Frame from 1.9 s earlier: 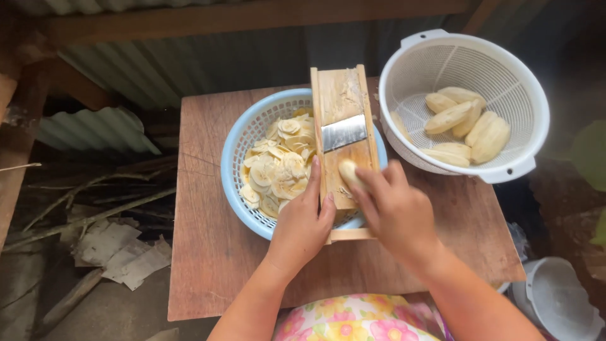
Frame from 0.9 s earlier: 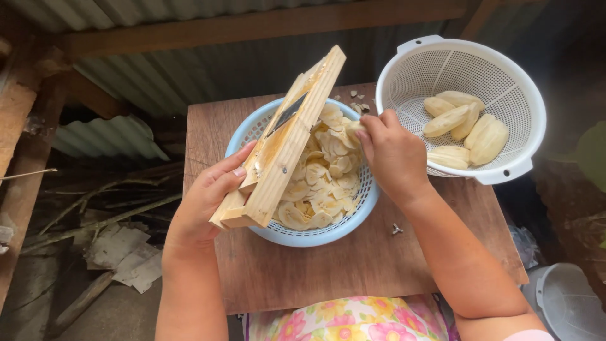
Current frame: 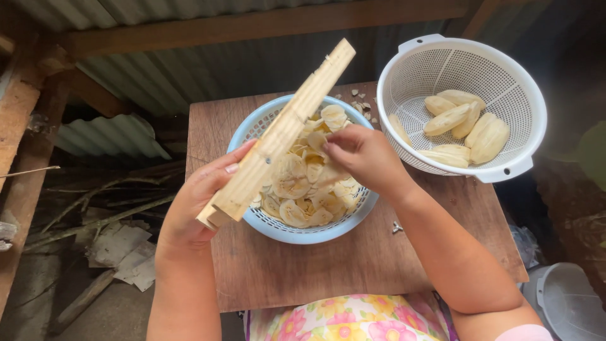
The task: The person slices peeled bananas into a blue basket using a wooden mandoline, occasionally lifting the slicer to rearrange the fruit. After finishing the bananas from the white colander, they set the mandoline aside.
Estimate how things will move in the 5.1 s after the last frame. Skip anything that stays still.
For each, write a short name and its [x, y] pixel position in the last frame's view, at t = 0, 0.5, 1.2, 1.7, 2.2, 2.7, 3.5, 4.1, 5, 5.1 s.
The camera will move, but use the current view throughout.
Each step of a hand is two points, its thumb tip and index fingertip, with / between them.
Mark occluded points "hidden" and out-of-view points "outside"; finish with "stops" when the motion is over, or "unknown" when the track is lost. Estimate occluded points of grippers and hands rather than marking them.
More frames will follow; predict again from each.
wooden mandoline slicer: [279, 134] [280, 133] [298, 129] [332, 159] [329, 150] stops
peeled banana piece: [333, 173] [393, 242] [388, 245] [384, 221] [380, 171] [338, 142] [335, 138] [332, 152] [327, 107] [330, 122]
blue plastic basket: [303, 170] [303, 170] [317, 160] [306, 160] [288, 161] stops
left hand: [234, 169]/[254, 147] [235, 165]/[251, 138] [261, 175]/[264, 139] [302, 199]/[296, 162] [310, 195]/[294, 154] [316, 195]/[298, 155] [316, 197]/[300, 157] [314, 195]/[299, 156] stops
right hand: [326, 146]/[323, 141] [378, 209]/[371, 207] [376, 204]/[368, 217] [373, 190]/[365, 202] [388, 175]/[383, 158] [338, 155]/[340, 141] [337, 149]/[340, 133] [338, 169]/[338, 150] [327, 118]/[330, 105] [328, 132]/[331, 118]

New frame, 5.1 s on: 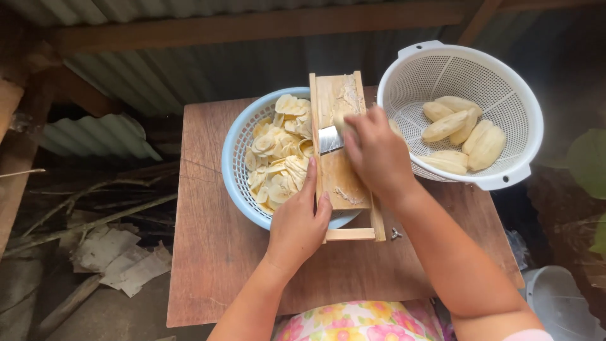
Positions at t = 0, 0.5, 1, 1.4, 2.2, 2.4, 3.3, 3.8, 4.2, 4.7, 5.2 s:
wooden mandoline slicer: [343, 152] [342, 158] [343, 160] [337, 154] [342, 150] [342, 150] [315, 143] [336, 157] [336, 156] stops
peeled banana piece: [345, 126] [341, 131] [344, 125] [330, 133] [345, 168] [338, 151] [407, 112] [353, 178] [345, 181] [346, 148] [340, 98]
left hand: [325, 197]/[310, 156] [326, 201]/[311, 162] [327, 203]/[311, 164] [325, 201]/[310, 162] [325, 198]/[310, 160] [325, 199]/[310, 160] [277, 176]/[286, 145] [318, 198]/[301, 160] [319, 172]/[305, 151] [320, 169]/[304, 147] [319, 168]/[304, 145]
right hand: [342, 135]/[346, 122] [341, 143]/[342, 129] [341, 135]/[344, 120] [329, 146]/[329, 133] [350, 182]/[349, 163] [343, 169]/[343, 152] [432, 115]/[411, 105] [361, 192]/[355, 173] [351, 194]/[350, 177] [347, 157]/[351, 144] [339, 101]/[341, 93]

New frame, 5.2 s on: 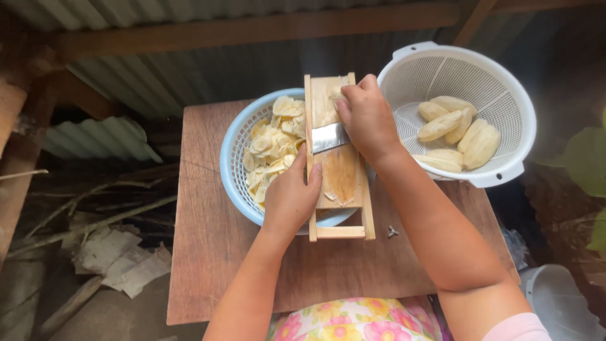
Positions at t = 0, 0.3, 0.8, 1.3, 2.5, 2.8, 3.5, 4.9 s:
peeled banana piece: [338, 99] [342, 175] [338, 160] [340, 120] [335, 134] [334, 145] [340, 115] [341, 178]
right hand: [336, 101]/[339, 93] [346, 190]/[348, 175] [342, 172]/[345, 160] [341, 128]/[343, 118] [338, 145]/[340, 135] [338, 155]/[339, 145] [341, 117]/[342, 110] [344, 195]/[339, 165]

